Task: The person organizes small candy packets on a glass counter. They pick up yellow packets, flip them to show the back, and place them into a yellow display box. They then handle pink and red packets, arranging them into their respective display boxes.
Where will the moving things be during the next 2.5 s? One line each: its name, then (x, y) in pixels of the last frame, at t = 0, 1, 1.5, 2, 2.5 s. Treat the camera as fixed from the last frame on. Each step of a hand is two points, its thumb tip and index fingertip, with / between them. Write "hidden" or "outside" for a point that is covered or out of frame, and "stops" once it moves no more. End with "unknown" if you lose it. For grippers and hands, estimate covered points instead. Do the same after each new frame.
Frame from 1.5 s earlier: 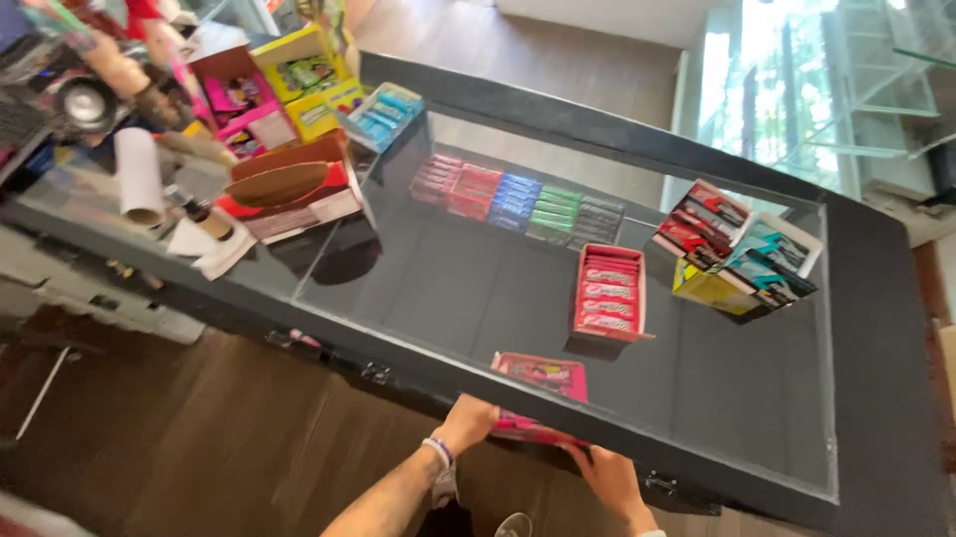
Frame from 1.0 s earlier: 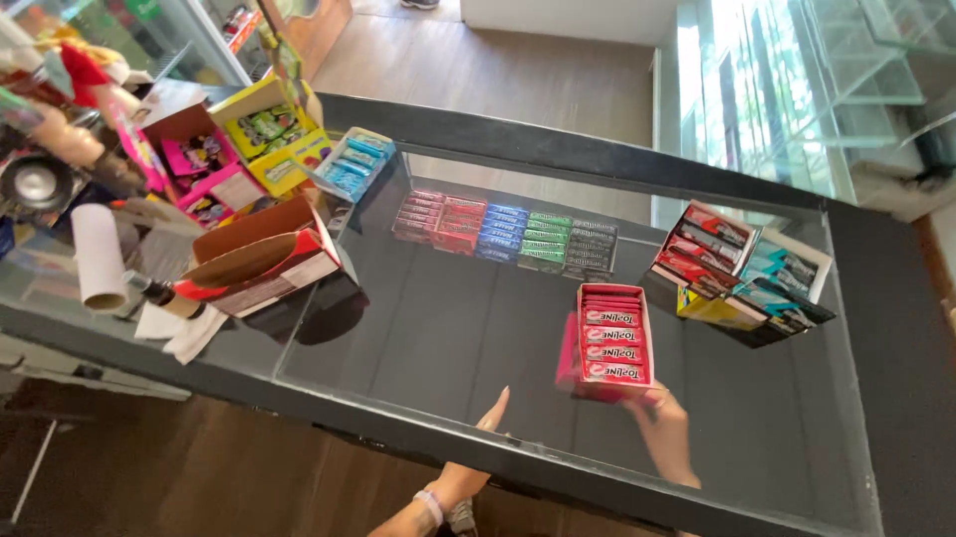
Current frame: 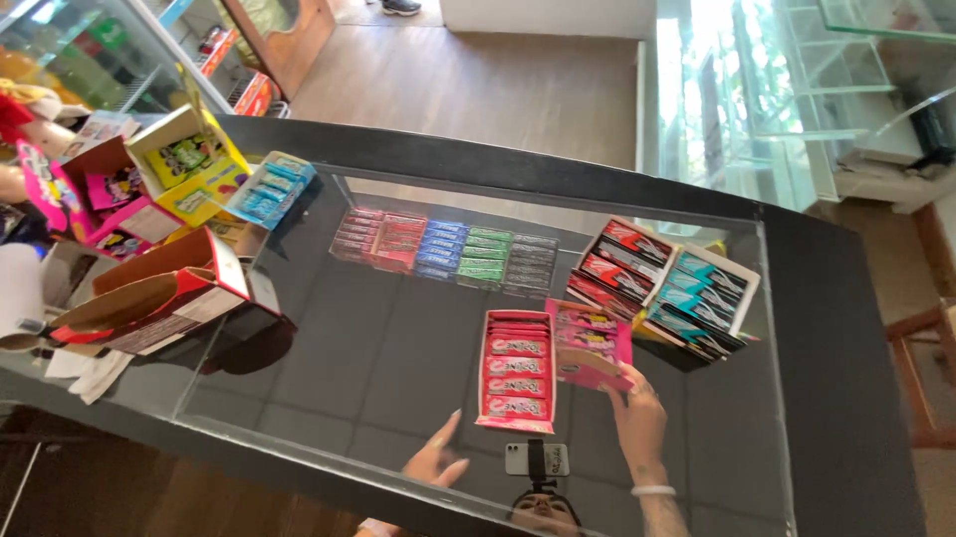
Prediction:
pink candy display box: (592, 343) (601, 341) (597, 334) (594, 329) (583, 304)
left hand: (467, 462)/(459, 411) (616, 327)/(610, 315) (550, 313)/(557, 311) (542, 318)/(545, 302) (518, 376)/(528, 369)

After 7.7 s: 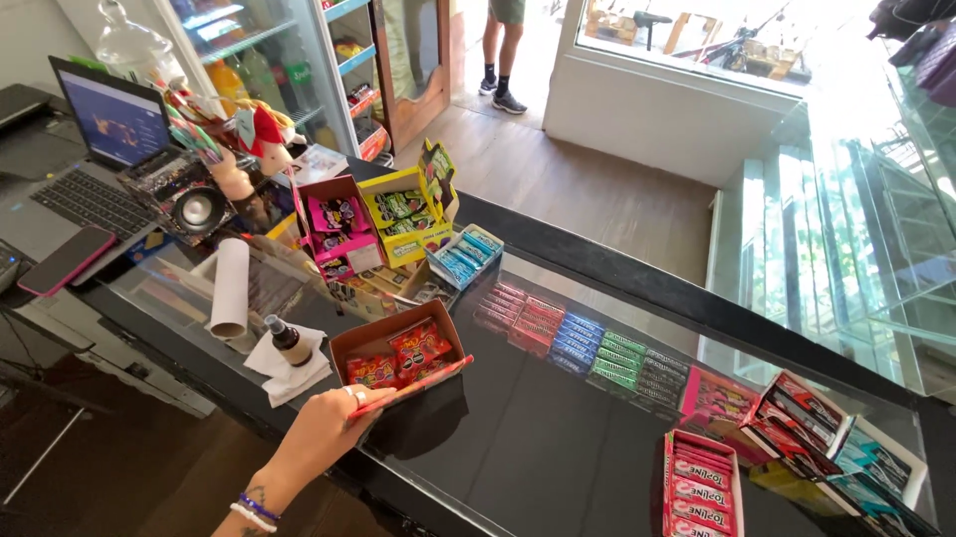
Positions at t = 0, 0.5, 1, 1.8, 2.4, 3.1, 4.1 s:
pink Topline gum box: (702, 489) (702, 489) (702, 489) outside outside stops
red Mogul Cola display box: (399, 358) (437, 389) (559, 366) (666, 410) (655, 467) (668, 460) (662, 473)
red Mogul Cola candy packet: (373, 371) (411, 380) (521, 352) (625, 390) (623, 422) stops
red Mogul Cola candy packet: (420, 348) (466, 373) (573, 355) (681, 407) (659, 456) hidden hidden
left hand: (382, 408)/(397, 392) (379, 437)/(416, 398) (501, 390)/(534, 374) (594, 422)/(641, 413) (601, 466)/(612, 459) (610, 458)/(616, 456) (606, 468)/(609, 467)

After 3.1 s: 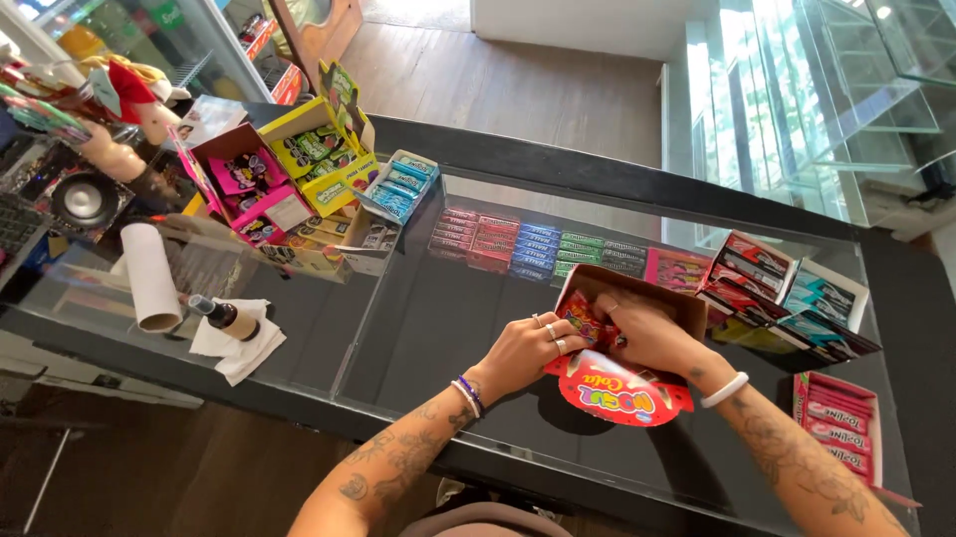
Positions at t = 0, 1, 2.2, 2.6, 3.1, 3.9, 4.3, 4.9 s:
red Mogul Cola display box: (627, 340) (624, 353) (582, 282) (600, 278) (613, 312) (549, 310) (564, 313) (571, 313)
red Mogul Cola candy packet: (584, 318) (581, 320) (671, 380) (664, 381) (671, 391) (680, 392) stops
red Mogul Cola candy packet: hidden hidden hidden (710, 429) (754, 490) stops
left hand: (574, 351)/(579, 348) (572, 361)/(575, 360) (535, 279)/(548, 283) (572, 301)/(541, 311) (568, 331)/(545, 327) (475, 333)/(480, 325) unknown
right hand: (613, 350)/(598, 303) (590, 333)/(591, 308) (680, 404)/(692, 383) (660, 421)/(684, 379) (666, 403)/(716, 355) (581, 361)/(599, 364) (591, 365)/(597, 360) (606, 374)/(620, 352)

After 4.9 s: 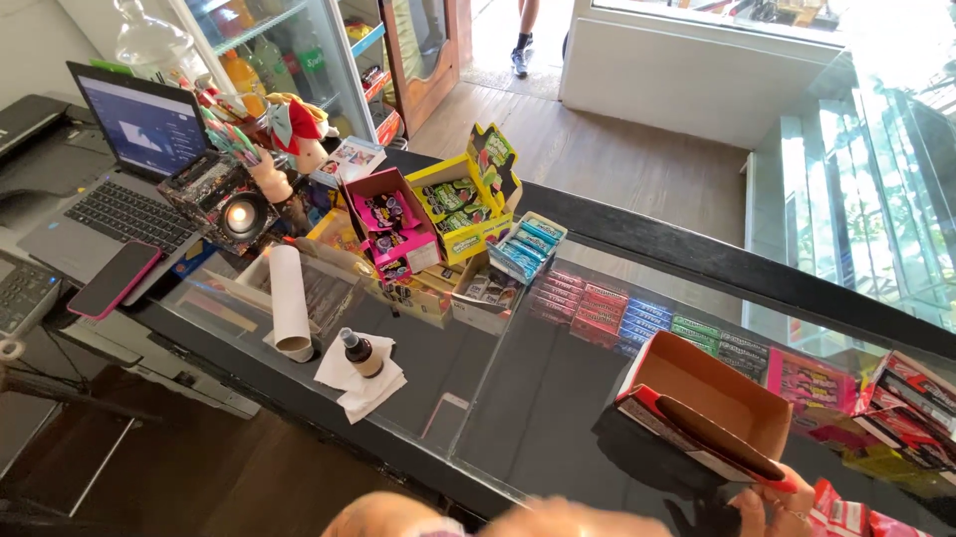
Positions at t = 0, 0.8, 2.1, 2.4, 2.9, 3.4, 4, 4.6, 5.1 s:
red Mogul Cola display box: (705, 407) (694, 410) (708, 430) (715, 436) (712, 445) (722, 434) (714, 395) (722, 400) (714, 408)
left hand: outside (484, 137)/(512, 122) (656, 429)/(624, 436) (663, 491)/(618, 468) (674, 497)/(740, 474) outside/(757, 445) (692, 428)/(680, 418) (681, 437)/(698, 427) (763, 488)/(748, 380)
right hand: (749, 486)/(766, 463) (764, 482)/(738, 468) (778, 481)/(763, 500) (774, 482)/(771, 503) (731, 491)/(770, 472) (731, 483)/(802, 467) (692, 486)/(717, 440) (711, 459)/(727, 437) (700, 517)/(750, 422)

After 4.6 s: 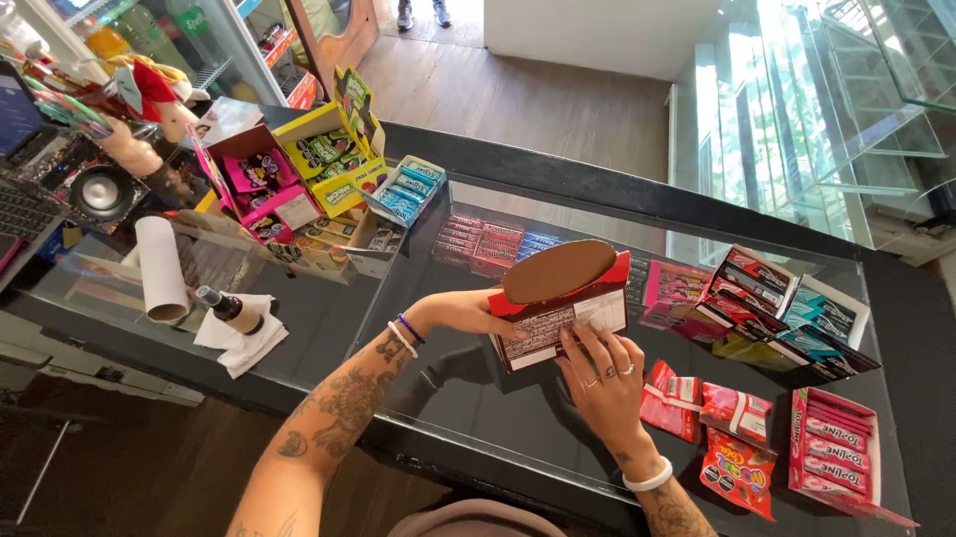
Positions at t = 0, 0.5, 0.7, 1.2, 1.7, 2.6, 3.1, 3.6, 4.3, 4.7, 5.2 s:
red Mogul Cola display box: (560, 303) (542, 308) (577, 318) (559, 354) (549, 352) (562, 318) (557, 301) (539, 302) (562, 307) (558, 303) (551, 302)
left hand: (523, 340)/(541, 330) (566, 367)/(563, 278) (602, 428)/(601, 320) (521, 322)/(522, 273) (526, 312)/(521, 309) (571, 344)/(550, 280) (511, 334)/(524, 328) (496, 332)/(496, 338) (481, 277)/(516, 289) (467, 270)/(485, 310) (466, 266)/(471, 326)
right hand: (557, 357)/(561, 334) (540, 406)/(581, 318) (579, 380)/(595, 338) (612, 326)/(619, 308) (588, 333)/(602, 308) (601, 342)/(606, 317) (550, 361)/(584, 321) (592, 336)/(588, 336) (645, 299)/(635, 328) (652, 287)/(624, 329) (648, 279)/(627, 322)

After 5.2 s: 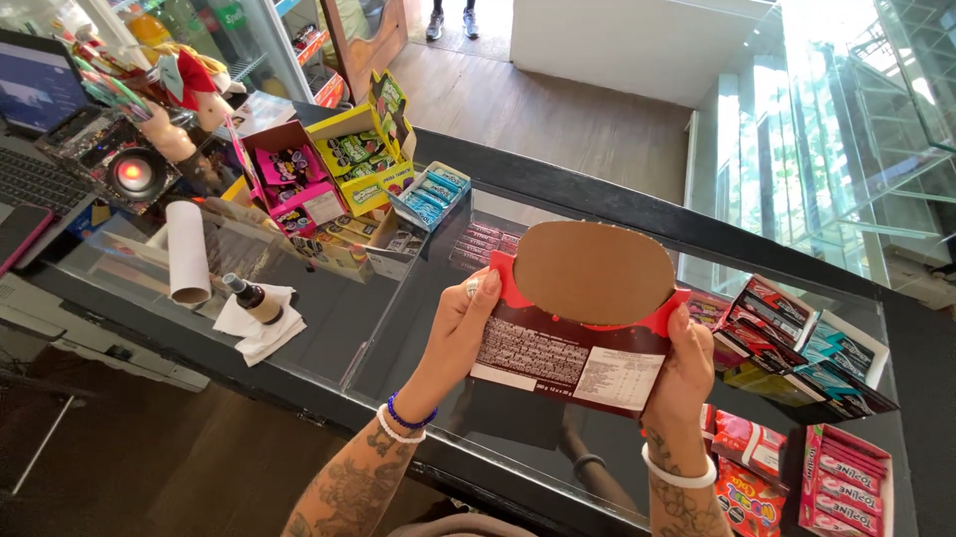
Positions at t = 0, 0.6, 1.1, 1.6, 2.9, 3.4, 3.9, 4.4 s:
red Mogul Cola display box: (580, 318) (576, 315) (595, 321) (616, 333) (574, 316) (598, 351) stops
red Mogul Cola candy packet: hidden hidden hidden hidden (671, 420) (665, 404) (667, 492) (700, 478)
left hand: (497, 275)/(497, 335) (493, 270)/(493, 321) (513, 282)/(507, 335) (530, 284)/(527, 339) (601, 394)/(595, 387) (635, 473)/(646, 450) (688, 514)/(676, 493) (691, 479)/(690, 476)
right hand: (678, 303)/(654, 344) (675, 298)/(649, 333) (692, 300)/(671, 329) (713, 316)/(692, 341) (662, 462)/(685, 416) (681, 430)/(666, 392) (686, 481)/(683, 482) (742, 443)/(737, 470)

